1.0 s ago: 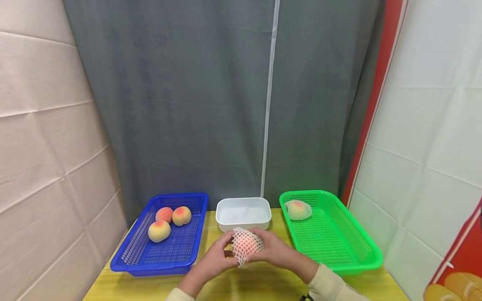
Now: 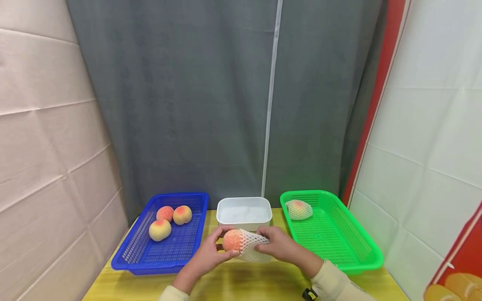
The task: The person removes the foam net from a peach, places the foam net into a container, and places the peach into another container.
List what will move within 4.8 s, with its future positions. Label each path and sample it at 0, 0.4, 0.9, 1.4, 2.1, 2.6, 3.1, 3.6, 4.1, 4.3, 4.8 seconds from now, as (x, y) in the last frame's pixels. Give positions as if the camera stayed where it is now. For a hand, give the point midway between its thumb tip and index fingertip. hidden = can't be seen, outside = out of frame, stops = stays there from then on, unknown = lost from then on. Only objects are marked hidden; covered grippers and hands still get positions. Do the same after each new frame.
white foam net: (250, 243) (253, 240) (254, 225) (251, 201) (246, 192) (248, 199) (249, 210) (247, 212) (245, 211) (245, 211) (251, 209)
right hand: (256, 249) (258, 240) (262, 224) (257, 200) (252, 194) (255, 200) (251, 209) (251, 217) (251, 219) (251, 219) (251, 212)

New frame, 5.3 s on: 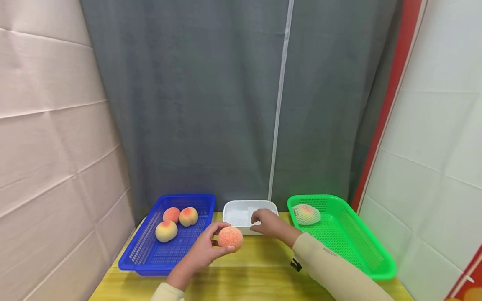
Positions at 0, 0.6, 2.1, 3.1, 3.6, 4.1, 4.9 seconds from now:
pink peach: (230, 239) (203, 221) (188, 223) hidden hidden (186, 230) (186, 230)
left hand: (231, 238) (202, 222) (187, 220) unknown
right hand: (252, 229) (258, 257) (263, 271) (262, 273) stops

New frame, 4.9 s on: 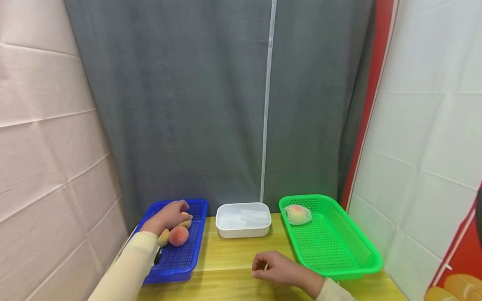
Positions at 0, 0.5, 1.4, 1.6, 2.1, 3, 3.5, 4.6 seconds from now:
left hand: (188, 216) (223, 224) (247, 255) (250, 252) (269, 242) (309, 250) (320, 261) (320, 264)
right hand: (253, 277) (254, 267) (255, 262) (259, 258) (280, 242) (304, 232) (303, 227) (291, 211)

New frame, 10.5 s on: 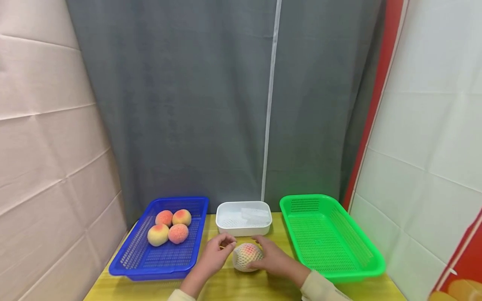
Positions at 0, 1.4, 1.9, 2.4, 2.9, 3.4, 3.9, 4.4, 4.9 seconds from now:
yellow peach with red blush: (247, 257) (247, 257) (249, 246) (250, 241) (249, 244) (246, 244) (244, 243) (239, 243) (236, 244)
white foam net: (246, 257) (247, 257) (248, 246) (249, 241) (248, 244) (247, 244) (247, 242) (247, 243) (253, 245)
right hand: (249, 254) (247, 258) (247, 247) (248, 243) (245, 246) (243, 245) (244, 245) (252, 246) (254, 249)

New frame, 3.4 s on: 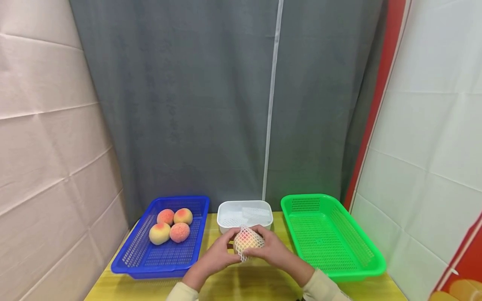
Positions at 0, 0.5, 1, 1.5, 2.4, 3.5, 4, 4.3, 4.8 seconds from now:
yellow peach with red blush: (247, 243) (245, 242) (240, 243) (237, 243) (232, 241) (230, 239) stops
white foam net: (248, 243) (248, 241) (248, 242) (254, 244) (250, 223) (231, 198) (231, 209) (230, 215) (230, 216)
left hand: (245, 247) (244, 246) (240, 246) (241, 245) (234, 243) (231, 240) stops
right hand: (244, 244) (245, 244) (253, 245) (255, 248) (257, 221) (239, 199) (232, 212) (233, 215) (232, 221)

